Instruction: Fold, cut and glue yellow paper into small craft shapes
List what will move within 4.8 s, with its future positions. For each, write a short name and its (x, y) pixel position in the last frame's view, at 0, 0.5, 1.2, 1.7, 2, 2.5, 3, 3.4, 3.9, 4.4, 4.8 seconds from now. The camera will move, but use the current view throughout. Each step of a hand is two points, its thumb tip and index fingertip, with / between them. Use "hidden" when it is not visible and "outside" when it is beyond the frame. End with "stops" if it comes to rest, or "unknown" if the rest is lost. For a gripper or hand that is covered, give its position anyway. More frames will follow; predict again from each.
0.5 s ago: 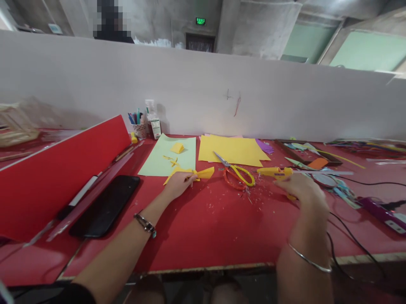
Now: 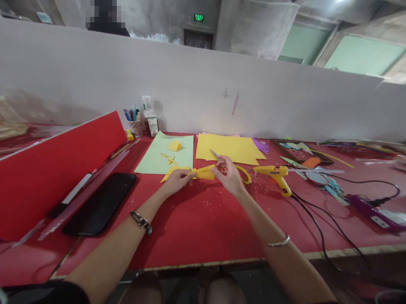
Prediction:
left hand: (197, 173)/(191, 186) (197, 173)/(190, 184) (197, 173)/(193, 177) (198, 175)/(196, 178) (198, 176)/(194, 183) (198, 177)/(201, 182) (197, 176)/(200, 181) (201, 180)/(201, 184) (199, 177)/(197, 185) (201, 180)/(195, 190) (201, 179)/(194, 191)
right hand: (213, 168)/(215, 159) (211, 172)/(213, 171) (206, 179)/(207, 178) (204, 179)/(205, 180) (205, 177)/(206, 180) (208, 172)/(209, 171) (214, 171)/(208, 169) (205, 176)/(205, 178) (210, 176)/(206, 178) (206, 180)/(205, 181) (204, 178)/(203, 179)

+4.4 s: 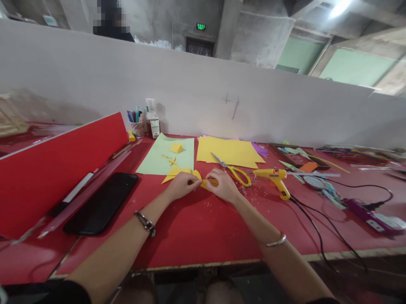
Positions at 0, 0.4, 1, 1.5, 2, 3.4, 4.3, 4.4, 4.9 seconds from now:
left hand: (202, 182)/(196, 191) (202, 181)/(195, 192) (202, 179)/(195, 190) (201, 177)/(196, 188) (200, 175)/(195, 186) (197, 170)/(192, 182) (197, 168)/(187, 186) (195, 167)/(188, 186) (199, 173)/(194, 185)
right hand: (207, 181)/(206, 183) (205, 180)/(204, 181) (210, 177)/(206, 178) (209, 176)/(207, 179) (216, 169)/(214, 168) (210, 175)/(209, 179) (210, 176)/(212, 181) (210, 176)/(212, 182) (206, 178)/(211, 187)

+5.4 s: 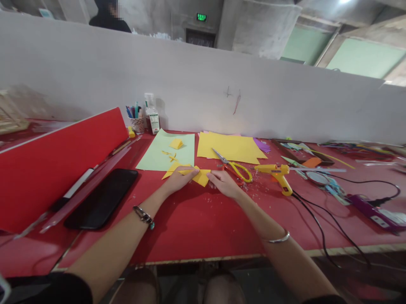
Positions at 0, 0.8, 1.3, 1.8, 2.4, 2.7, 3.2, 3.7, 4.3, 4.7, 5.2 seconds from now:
scissors with yellow and red handles: (230, 165) (230, 165) (230, 165) (230, 165) (229, 165) (227, 166) (221, 161) (222, 156) (208, 164) stops
rolled yellow paper cone: (201, 177) (198, 170) (189, 159) (182, 159) (184, 162) (185, 160) (180, 156) (183, 132) (175, 125) (175, 129) (177, 132)
left hand: (200, 169)/(191, 180) (197, 165)/(193, 174) (187, 158)/(185, 162) (181, 156)/(178, 156) (183, 159)/(183, 157) (186, 161)/(182, 158) (181, 156)/(178, 154) (186, 132)/(182, 136) (180, 122)/(187, 136) (180, 128)/(187, 139) (182, 133)/(188, 145)
right hand: (206, 173)/(210, 185) (207, 176)/(210, 186) (202, 183)/(208, 189) (220, 170)/(214, 171) (233, 169)/(229, 169) (229, 170)/(227, 168) (222, 171)/(223, 162) (218, 154)/(219, 164) (200, 170)/(206, 173) stops

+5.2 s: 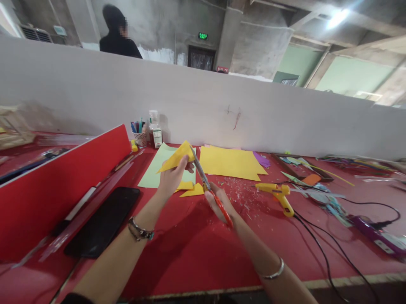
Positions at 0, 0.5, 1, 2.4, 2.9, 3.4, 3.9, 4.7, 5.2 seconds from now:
scissors with yellow and red handles: (209, 187) (208, 188) (208, 188) (204, 189) (204, 187) (218, 178) (219, 186) (223, 188) (223, 188)
rolled yellow paper cone: (181, 155) (179, 155) (179, 159) (177, 165) (160, 148) (170, 152) (192, 186) (198, 192) (200, 185)
left hand: (186, 156)/(191, 167) (184, 156)/(188, 168) (188, 159)/(189, 173) (190, 157)/(191, 166) (169, 145)/(174, 149) (172, 155)/(174, 152) (195, 192)/(193, 178) (190, 196)/(200, 178) (206, 197)/(202, 173)
right hand: (203, 192)/(207, 196) (202, 192)/(208, 197) (201, 191)/(210, 196) (197, 194)/(209, 198) (198, 193)/(210, 197) (213, 184)/(219, 184) (215, 189)/(220, 186) (200, 203)/(196, 192) (200, 198)/(198, 191)

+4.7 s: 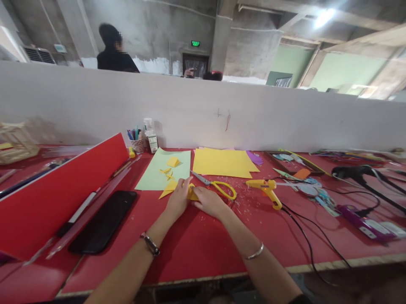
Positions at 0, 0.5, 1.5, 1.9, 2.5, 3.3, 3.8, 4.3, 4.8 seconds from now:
rolled yellow paper cone: (191, 192) (192, 185) (188, 184) (189, 181) (188, 181) (189, 181) (185, 179) stops
left hand: (184, 196)/(193, 179) (197, 194)/(193, 174) (194, 188)/(189, 171) (194, 186)/(191, 172) (193, 185)/(189, 171) (195, 189)/(189, 171) (193, 185)/(184, 169) stops
right hand: (193, 202)/(190, 192) (192, 197)/(190, 190) (190, 196)/(193, 200) (192, 193)/(193, 198) (193, 192)/(193, 197) stops

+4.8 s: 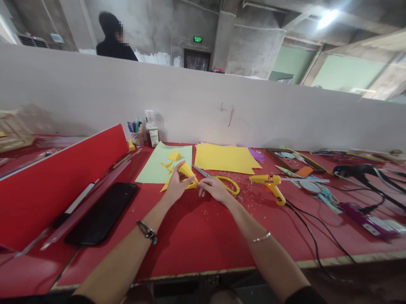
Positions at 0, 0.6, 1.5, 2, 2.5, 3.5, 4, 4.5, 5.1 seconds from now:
yellow hot glue gun: (271, 183) (271, 183) (271, 183) (271, 183) (271, 183) (290, 188) (294, 190) stops
rolled yellow paper cone: (187, 171) (189, 172) (186, 173) (173, 169) (169, 171) (171, 171) (172, 172) (179, 178) (192, 183)
left hand: (194, 177)/(186, 162) (197, 179)/(188, 162) (194, 177)/(184, 164) (182, 171)/(175, 168) (176, 170)/(169, 170) (176, 178)/(165, 170) (178, 178)/(170, 171) (182, 184)/(179, 174) (188, 195)/(195, 187)
right hand: (196, 183)/(198, 190) (194, 183)/(198, 193) (194, 186)/(196, 194) (202, 189)/(199, 191) (291, 203)/(289, 203) (289, 197)/(287, 195) (275, 222)/(277, 212) (250, 220)/(246, 209) (246, 211)/(245, 203)

